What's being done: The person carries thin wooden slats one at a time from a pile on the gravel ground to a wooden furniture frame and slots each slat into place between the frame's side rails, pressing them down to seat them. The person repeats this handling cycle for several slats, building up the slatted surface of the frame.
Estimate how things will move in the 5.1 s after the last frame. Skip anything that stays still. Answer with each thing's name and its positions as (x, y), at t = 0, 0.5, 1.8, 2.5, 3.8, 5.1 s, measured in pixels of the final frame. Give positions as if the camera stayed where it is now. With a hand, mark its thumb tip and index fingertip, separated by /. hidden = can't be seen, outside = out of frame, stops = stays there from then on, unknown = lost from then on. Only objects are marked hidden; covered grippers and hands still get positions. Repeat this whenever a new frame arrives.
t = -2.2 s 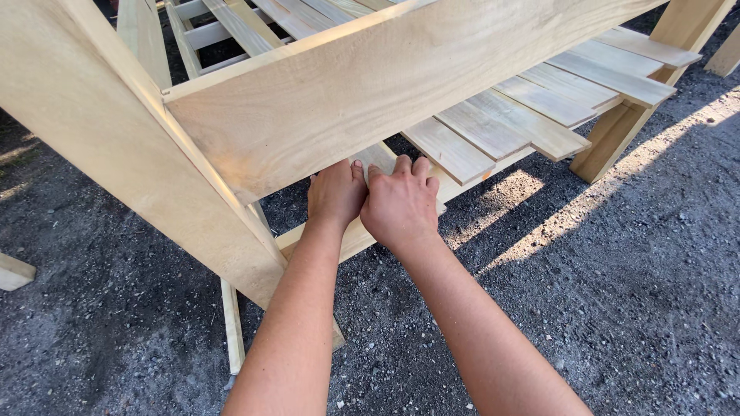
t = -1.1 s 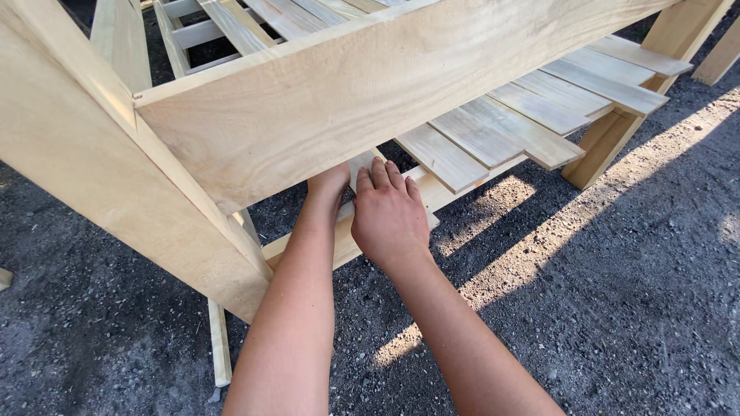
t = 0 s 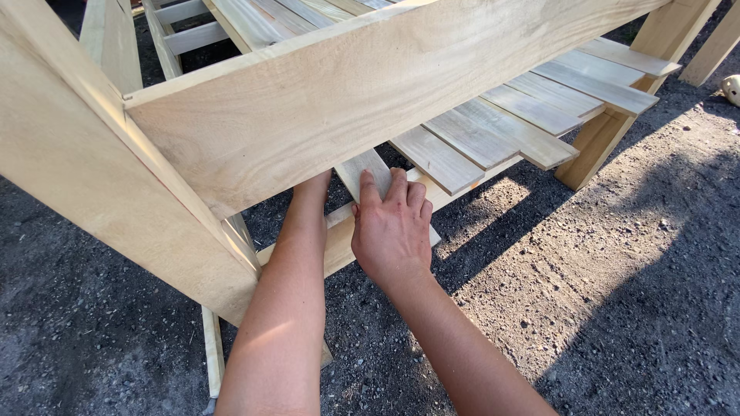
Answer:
pale greyish wooden slat: (358, 168) (358, 168) (354, 161) (325, 162) (307, 163) (326, 164)
left hand: (337, 116)/(322, 103) (334, 134)/(309, 118) (345, 192)/(351, 200) (317, 190)/(326, 209) (303, 186)/(288, 178) (288, 147)/(272, 146)
right hand: (359, 208)/(371, 171) (351, 207)/(366, 177) (390, 261)/(391, 226) (362, 278)/(369, 220) (315, 217)/(313, 190) (351, 230)/(359, 201)

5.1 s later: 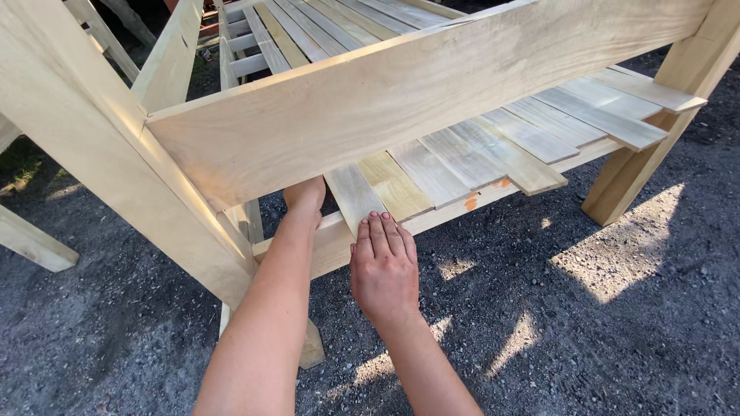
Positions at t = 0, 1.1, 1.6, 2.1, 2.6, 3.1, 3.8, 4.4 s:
long whitish wooden slat: hidden hidden outside outside outside outside outside (45, 345)
left hand: (319, 164)/(307, 162) (347, 198)/(328, 174) (292, 298)/(294, 291) outside outside outside outside (35, 311)/(59, 319)
right hand: (356, 245)/(368, 219) (360, 228)/(360, 205) (342, 225)/(338, 187) (83, 324)/(26, 278) outside outside outside outside/(3, 390)

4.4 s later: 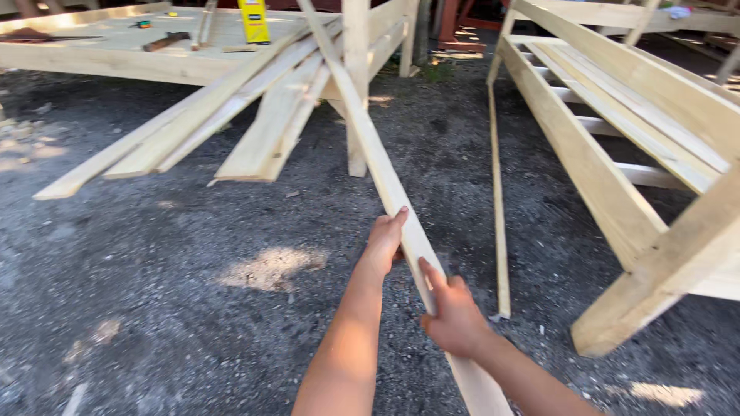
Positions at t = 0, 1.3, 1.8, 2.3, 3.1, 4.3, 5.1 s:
long whitish wooden slat: (414, 240) (603, 338) (703, 414) outside outside outside outside
left hand: (403, 213)/(400, 225) (518, 257)/(516, 269) (678, 409)/(670, 393) (489, 303)/(485, 304) outside outside outside
right hand: (426, 322)/(423, 258) outside/(673, 359) (634, 341)/(644, 292) outside/(689, 387) outside outside outside

